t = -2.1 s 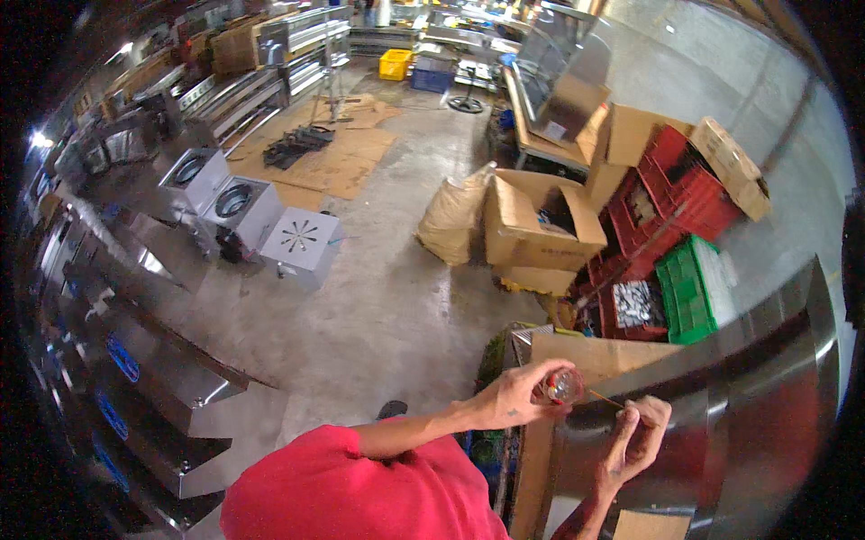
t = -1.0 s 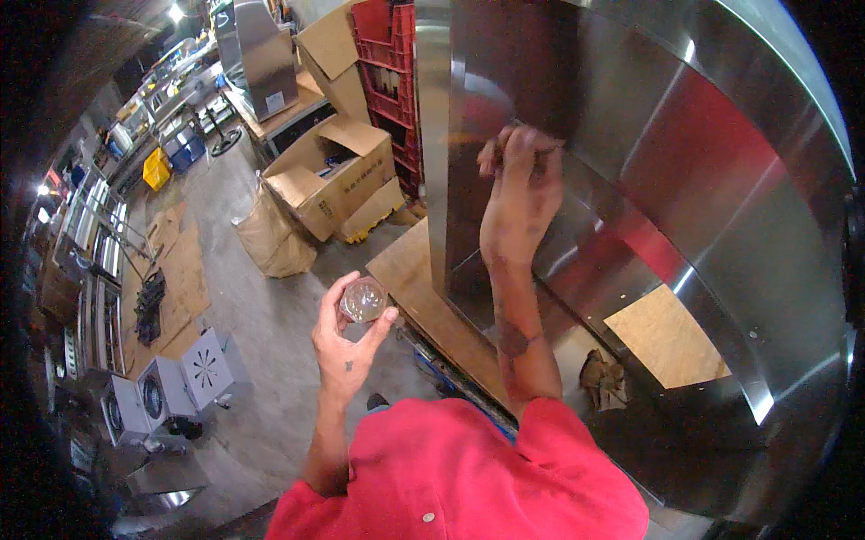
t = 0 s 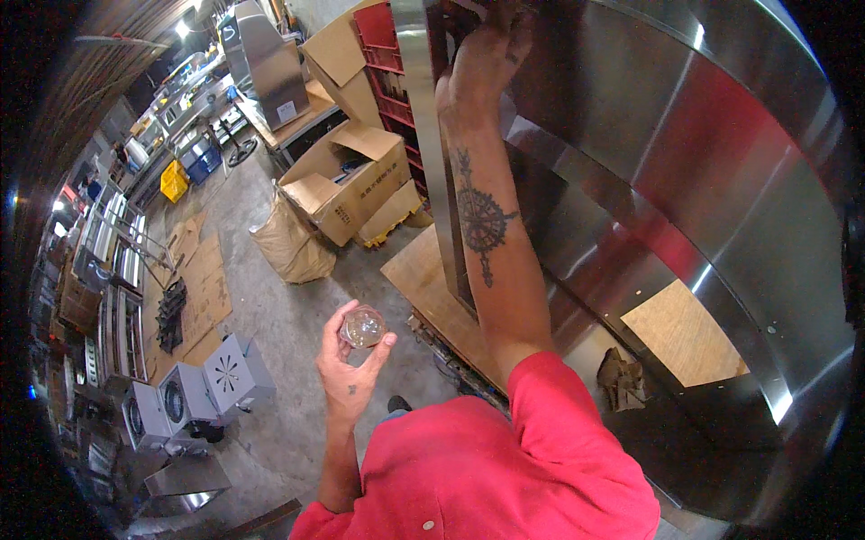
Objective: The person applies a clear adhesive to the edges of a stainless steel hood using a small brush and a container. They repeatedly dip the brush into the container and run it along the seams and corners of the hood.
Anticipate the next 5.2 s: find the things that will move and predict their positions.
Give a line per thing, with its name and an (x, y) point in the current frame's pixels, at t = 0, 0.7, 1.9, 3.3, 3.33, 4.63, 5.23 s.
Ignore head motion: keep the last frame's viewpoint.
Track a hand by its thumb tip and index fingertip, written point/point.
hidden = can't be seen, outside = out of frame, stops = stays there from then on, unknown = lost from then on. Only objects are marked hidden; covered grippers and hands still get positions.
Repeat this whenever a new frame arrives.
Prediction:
small clear adhesive container with red label: (361, 327) (372, 327) (376, 322) (392, 331) (394, 332) (347, 364) (349, 362)
thin orange-handled brush: hidden hidden (407, 303) (404, 326) (406, 327) hidden hidden
left hand: (390, 338)/(352, 303) (401, 339)/(366, 302) (403, 332)/(365, 304) (407, 346)/(374, 307) (408, 346)/(375, 309) (369, 371)/(335, 344) (371, 369)/(338, 343)
right hand: (475, 16)/outside (505, 19)/(509, 2) (437, 302)/(439, 294) (423, 332)/(416, 322) (426, 331)/(420, 322) (496, 284)/(493, 287) (494, 284)/(492, 287)

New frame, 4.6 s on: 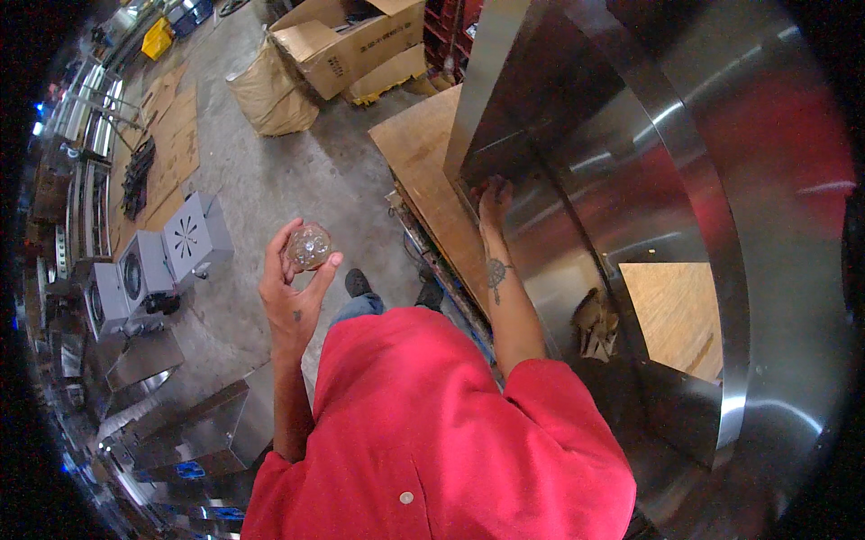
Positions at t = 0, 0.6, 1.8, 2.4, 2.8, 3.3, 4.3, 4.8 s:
small clear adhesive container with red label: (308, 247) (310, 244) (366, 235) (369, 238) (367, 238) (346, 248) (339, 254) (340, 256)
left hand: (334, 258)/(297, 219) (337, 257)/(300, 218) (381, 259)/(353, 210) (382, 260)/(355, 212) (385, 257)/(354, 211) (366, 262)/(334, 225) (358, 268)/(326, 231) (359, 269)/(327, 231)
right hand: (496, 176)/(491, 179) (492, 175)/(489, 177) (400, 244)/(404, 233) (403, 245)/(405, 236) (414, 242)/(415, 243) (497, 186)/(493, 193) (493, 181)/(493, 185) (495, 181)/(495, 185)

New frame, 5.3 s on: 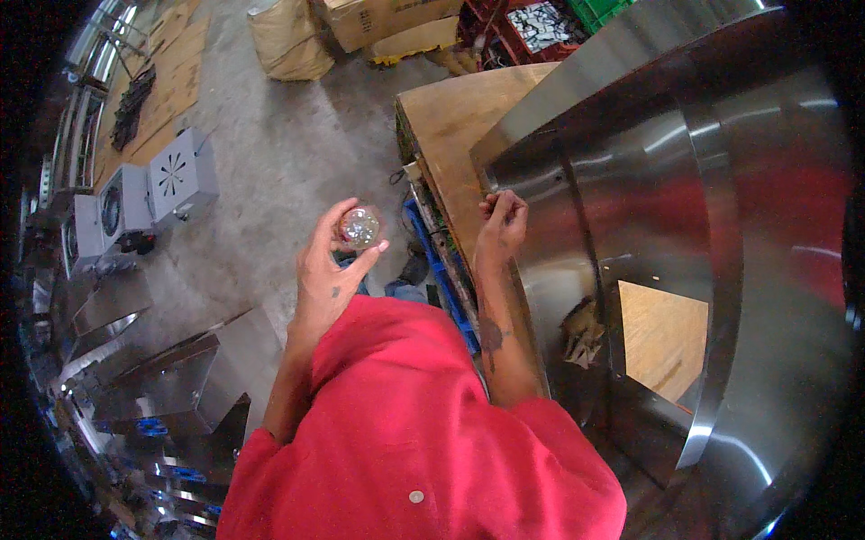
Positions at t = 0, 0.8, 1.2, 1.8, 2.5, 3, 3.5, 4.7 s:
small clear adhesive container with red label: (359, 227) (348, 164) (351, 150) (464, 105) (472, 105) (475, 104) stops
thin orange-handled brush: (480, 204) (358, 174) (353, 161) (512, 192) (517, 176) (515, 172) (517, 173) (495, 159)
left hand: (380, 245)/(352, 199) (347, 186)/(354, 136) (343, 167)/(366, 126) (461, 121)/(469, 96) (469, 123)/(470, 93) (471, 122)/(473, 91) stops
right hand: (507, 192)/(500, 195) (364, 179)/(371, 178) (357, 171)/(362, 172) (518, 210)/(522, 209) (525, 183)/(530, 187) (523, 178)/(531, 185) (524, 177)/(532, 184) (495, 168)/(508, 171)

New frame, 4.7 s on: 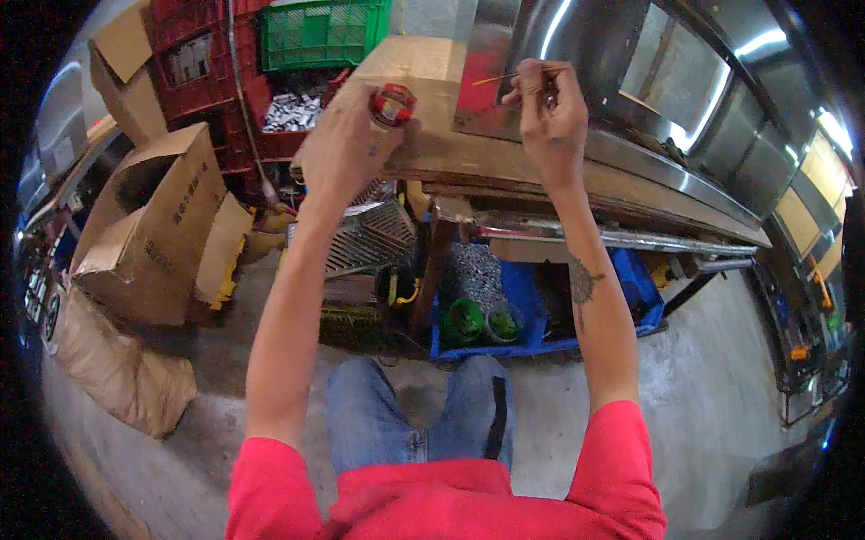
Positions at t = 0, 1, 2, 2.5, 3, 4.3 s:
thin orange-handled brush: (496, 78) (457, 72) (496, 105) (497, 105) (498, 104) (429, 91)
right hand: (518, 70)/(519, 73) (475, 64)/(484, 61) (513, 100)/(518, 97) (515, 100)/(518, 96) (509, 97)/(517, 95) (437, 85)/(446, 78)

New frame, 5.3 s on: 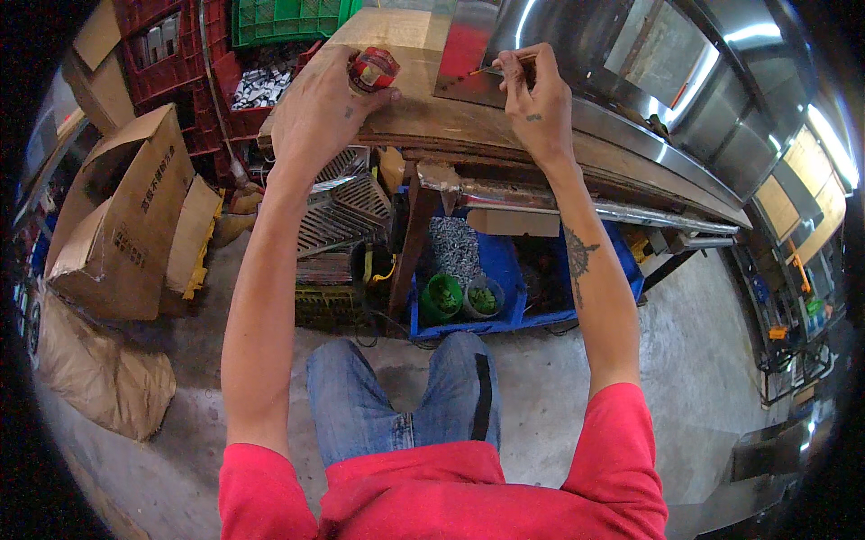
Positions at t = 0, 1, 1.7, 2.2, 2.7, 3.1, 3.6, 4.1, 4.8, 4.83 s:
thin orange-handled brush: (487, 69) (483, 69) (391, 60) (473, 54) (479, 68) stops
left hand: (397, 92)/(354, 49) (396, 93)/(356, 48) (383, 95)/(361, 54) (390, 95)/(360, 63) (396, 95)/(353, 71) stops
right hand: (501, 55)/(510, 59) (499, 55)/(510, 60) (406, 57)/(403, 48) (492, 37)/(502, 42) (493, 59)/(500, 61) stops

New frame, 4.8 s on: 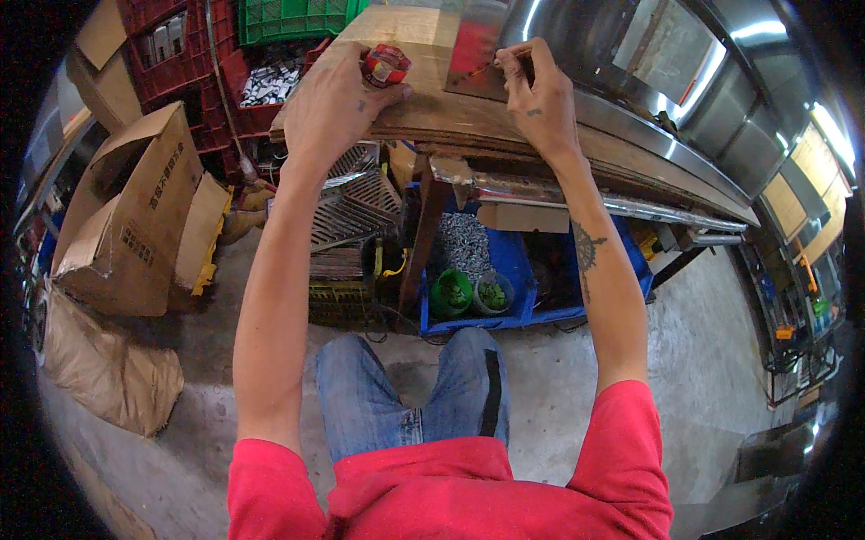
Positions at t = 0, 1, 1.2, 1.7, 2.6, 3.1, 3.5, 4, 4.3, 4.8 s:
thin orange-handled brush: (488, 65) (451, 46) (417, 51) (478, 41) (481, 63) (478, 61) (484, 59) (422, 54) (405, 59) (482, 64)
left hand: (406, 89)/(367, 61) (392, 85)/(365, 52) (388, 84)/(371, 47) (398, 87)/(368, 60) (406, 83)/(365, 40) (405, 83)/(363, 57) (401, 83)/(363, 56) (381, 84)/(366, 50) (374, 86)/(369, 46) (403, 86)/(364, 62)
right hand: (501, 55)/(509, 56) (470, 35)/(477, 36) (428, 44)/(432, 39) (498, 22)/(508, 28) (491, 50)/(503, 53) (489, 50)/(500, 52) (490, 49)/(500, 51) (433, 45)/(441, 42) (417, 44)/(425, 41) (497, 44)/(506, 50)

